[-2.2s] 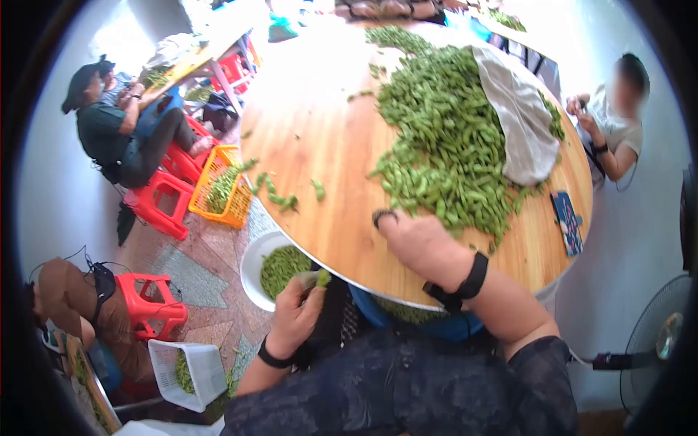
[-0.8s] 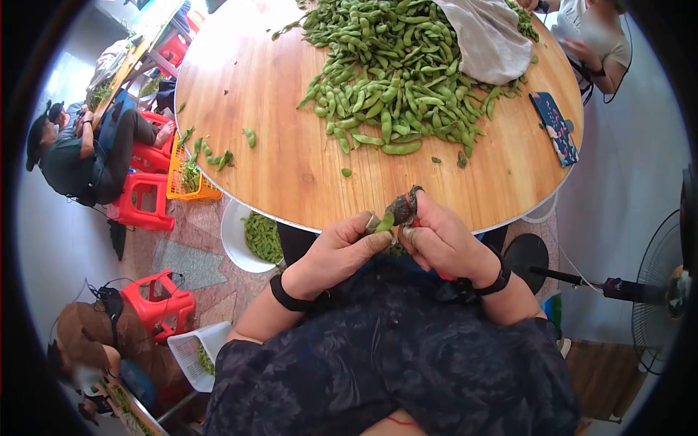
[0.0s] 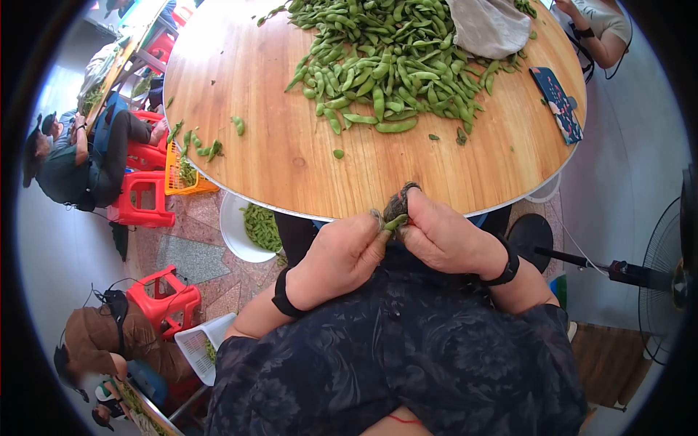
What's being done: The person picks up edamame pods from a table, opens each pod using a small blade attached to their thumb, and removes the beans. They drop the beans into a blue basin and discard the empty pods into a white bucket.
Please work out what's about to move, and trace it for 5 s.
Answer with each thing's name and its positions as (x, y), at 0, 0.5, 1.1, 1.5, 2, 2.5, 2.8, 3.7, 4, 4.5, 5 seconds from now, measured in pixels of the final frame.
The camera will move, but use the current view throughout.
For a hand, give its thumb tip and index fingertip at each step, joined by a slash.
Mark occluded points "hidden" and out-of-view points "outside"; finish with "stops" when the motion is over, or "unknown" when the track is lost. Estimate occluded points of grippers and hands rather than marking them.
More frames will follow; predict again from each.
small red-handled blade: (406, 220) (423, 242) (446, 271) (398, 252) (409, 217) (422, 172) (445, 225) (466, 261) (478, 266) (443, 275) (436, 239)
green edamame pod: (395, 222) (392, 248) (397, 255) (381, 254) hidden hidden hidden hidden hidden hidden hidden
long green edamame pod: (396, 125) (396, 125) (396, 125) (396, 125) (394, 144) (391, 169) (393, 198) (426, 239) (438, 233) (406, 221) (395, 219)
left hand: (386, 236)/(370, 242) (388, 242)/(396, 260) (388, 264)/(401, 271) (368, 257)/(366, 264) (225, 244)/(216, 229) (371, 208)/(372, 172) (387, 211)/(401, 220) (418, 243)/(412, 268) (428, 237)/(438, 256) (411, 252)/(395, 246) (394, 237)/(386, 241)
right hand: (403, 230)/(408, 215) (408, 247)/(409, 231) (402, 258)/(394, 259) (388, 259)/(389, 241) (393, 137)/(393, 126) (389, 143)/(390, 125) (435, 190)/(419, 173) (439, 240)/(425, 240) (454, 236)/(441, 233) (422, 235)/(411, 236) (398, 225)/(394, 202)

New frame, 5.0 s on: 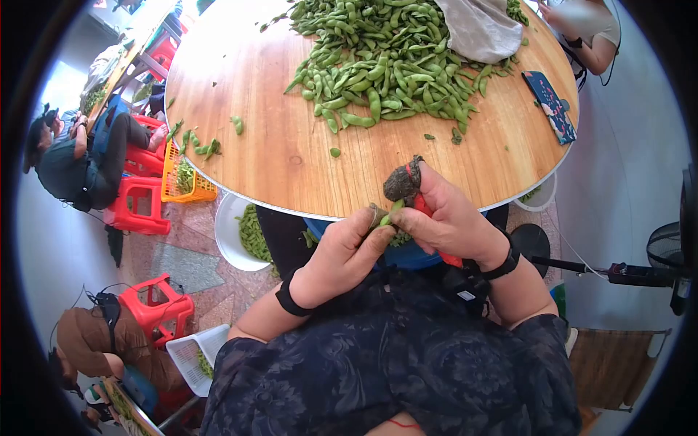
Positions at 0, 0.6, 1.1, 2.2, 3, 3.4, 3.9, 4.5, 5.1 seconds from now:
small red-handled blade: (434, 231) hidden hidden (419, 265) (430, 252) (431, 246) (446, 237) (463, 224) (433, 198)
long green edamame pod: (392, 214) (386, 229) (389, 269) (398, 287) (404, 270) (406, 238) (420, 222) (438, 202) hidden
left hand: (391, 230)/(383, 237) (384, 232)/(378, 252) (382, 285)/(362, 289) (380, 293)/(375, 281) (400, 265)/(394, 267) (398, 241)/(397, 244) (391, 225)/(411, 221) (405, 245)/(421, 224) (232, 248)/(220, 221)
right hand: (395, 217)/(390, 195) (404, 229)/(410, 220) (410, 245)/(414, 236) (399, 280)/(393, 259) (410, 263)/(407, 236) (417, 251)/(413, 216) (409, 254)/(412, 242) (441, 220)/(447, 188) (371, 104)/(381, 91)

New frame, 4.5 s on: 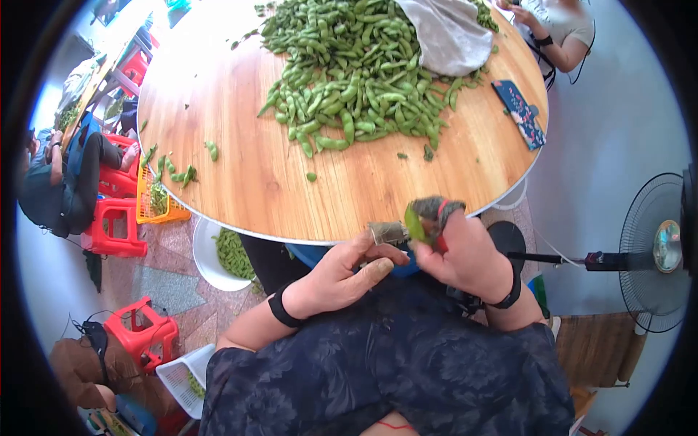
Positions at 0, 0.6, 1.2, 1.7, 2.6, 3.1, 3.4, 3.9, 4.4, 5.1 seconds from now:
small red-handled blade: (440, 242) (409, 221) (377, 199) (403, 230) (396, 242) (405, 261) (408, 270) (386, 240) (389, 249) (393, 261)
curved green edamame pod: hidden hidden (338, 174) (352, 199) (356, 225) (358, 237) (363, 244) (359, 230) (357, 262) (367, 275)
left hand: (386, 265)/(399, 243) (217, 275)/(203, 249) (339, 182)/(359, 167) (350, 212)/(360, 217) (357, 246)/(348, 249) (351, 251)/(347, 274) (341, 249)/(357, 265) (340, 233)/(343, 258) (346, 262)/(346, 268) (356, 278)/(347, 286)
right hand: (418, 240)/(423, 209) (346, 128)/(355, 115) (363, 194)/(359, 167) (380, 199)/(362, 192) (376, 233)/(373, 230) (375, 242)/(355, 241) (371, 239)/(358, 241) (369, 238)/(373, 227) (389, 258)/(380, 233) (379, 270)/(381, 255)

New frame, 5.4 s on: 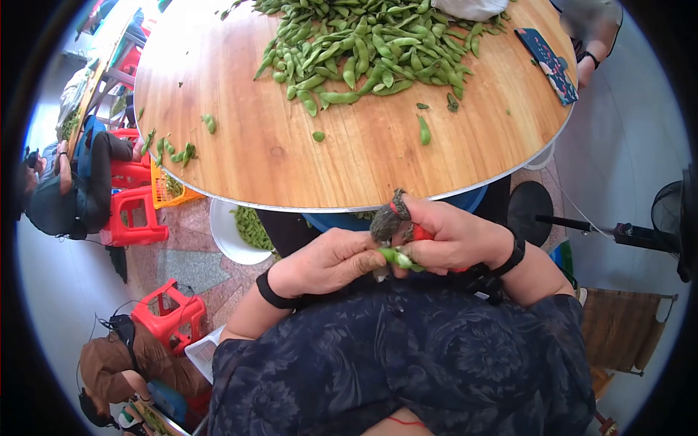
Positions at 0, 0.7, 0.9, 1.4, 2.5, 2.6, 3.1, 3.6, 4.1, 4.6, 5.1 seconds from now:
small red-handled blade: (425, 237) (416, 235) (433, 247) (435, 227) (445, 127) (443, 133) (428, 166) (410, 204) (405, 209) (433, 217) (370, 126)
curved green edamame pod: (398, 258) (403, 266) (412, 268) (396, 240) (333, 224) (263, 230) hidden hidden hidden hidden hidden
short green edamame pod: (423, 130) (423, 130) (423, 130) (423, 130) (423, 130) (426, 120) (407, 159) (384, 204) (388, 211) (408, 226) hidden
left hand: (386, 260)/(401, 262) (379, 274)/(372, 264) (385, 276)/(369, 266) (393, 242)/(394, 245) (318, 222)/(335, 208) (256, 240)/(261, 212) (366, 207)/(392, 222) (379, 214)/(379, 218) (385, 221)/(371, 227) (396, 231)/(392, 234) (214, 248)/(210, 248)
right hand: (408, 254)/(393, 240) (401, 252)/(384, 240) (405, 256)/(388, 244) (411, 237)/(409, 205) (434, 137)/(444, 117) (429, 127)/(438, 108) (388, 233)/(367, 218) (402, 213)/(402, 202) (401, 217)/(400, 199) (415, 238)/(410, 216) (359, 138)/(367, 118)

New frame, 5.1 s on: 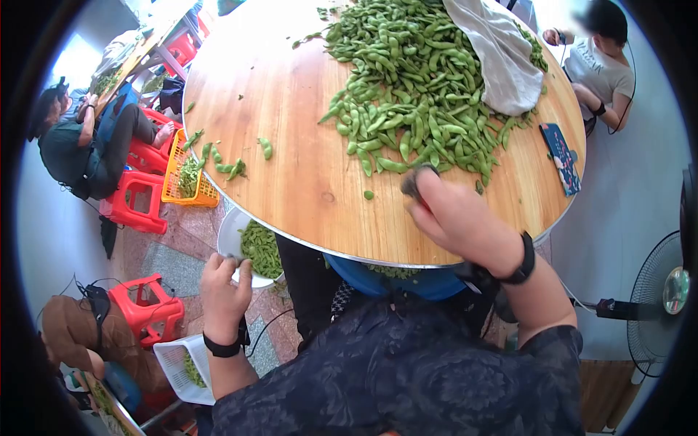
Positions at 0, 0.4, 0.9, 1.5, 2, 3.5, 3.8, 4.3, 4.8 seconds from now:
small red-handled blade: (421, 201) (429, 214) (440, 233) (424, 260) (441, 294) hidden hidden hidden hidden
plump green edamame pod: (393, 166) (368, 166) (393, 231) (409, 257) (405, 260) hidden hidden hidden hidden
left hand: (242, 265)/(237, 264) (304, 264)/(314, 257) (387, 244)/(404, 246) (406, 267)/(393, 261) (409, 282)/(386, 274) (274, 269)/(264, 267) (385, 289)/(379, 279) (344, 290)/(328, 283) (368, 304)/(358, 299)
right hand: (411, 208)/(420, 193) (379, 166)/(372, 153) (419, 236)/(414, 213) (428, 260)/(420, 255) (417, 258)/(407, 261) (437, 294)/(438, 287) (455, 256)/(455, 248) (382, 131)/(384, 121) (408, 178)/(398, 169)

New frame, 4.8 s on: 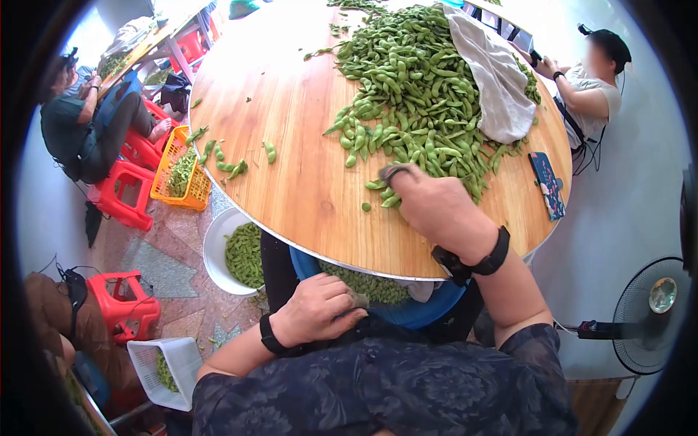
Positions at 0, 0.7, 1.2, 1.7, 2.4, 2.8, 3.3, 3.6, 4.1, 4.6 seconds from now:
small red-handled blade: hidden (468, 181) (457, 262) (434, 274) (430, 308) (425, 314) (418, 304) (424, 302) (435, 296) (446, 289)
green edamame pod: hidden hidden (419, 249) (414, 274) (404, 285) (395, 288) (392, 301) (395, 297) (406, 303) (418, 293)
left hand: (359, 312)/(350, 306) (397, 291)/(393, 284) (412, 255)/(416, 265) (411, 283)/(402, 277) (401, 298)/(391, 289) (386, 289)/(383, 306) (377, 296)/(397, 291) (395, 306)/(403, 299) (389, 306)/(406, 296) (411, 310)/(416, 283)
right hand: (407, 193)/(399, 183) (449, 157)/(447, 141) (444, 240)/(437, 229) (427, 280)/(423, 270) (411, 291)/(407, 287) (407, 300)/(407, 294) (405, 305)/(413, 297) (409, 306)/(418, 297) (423, 306)/(427, 292) (430, 291)/(433, 281)

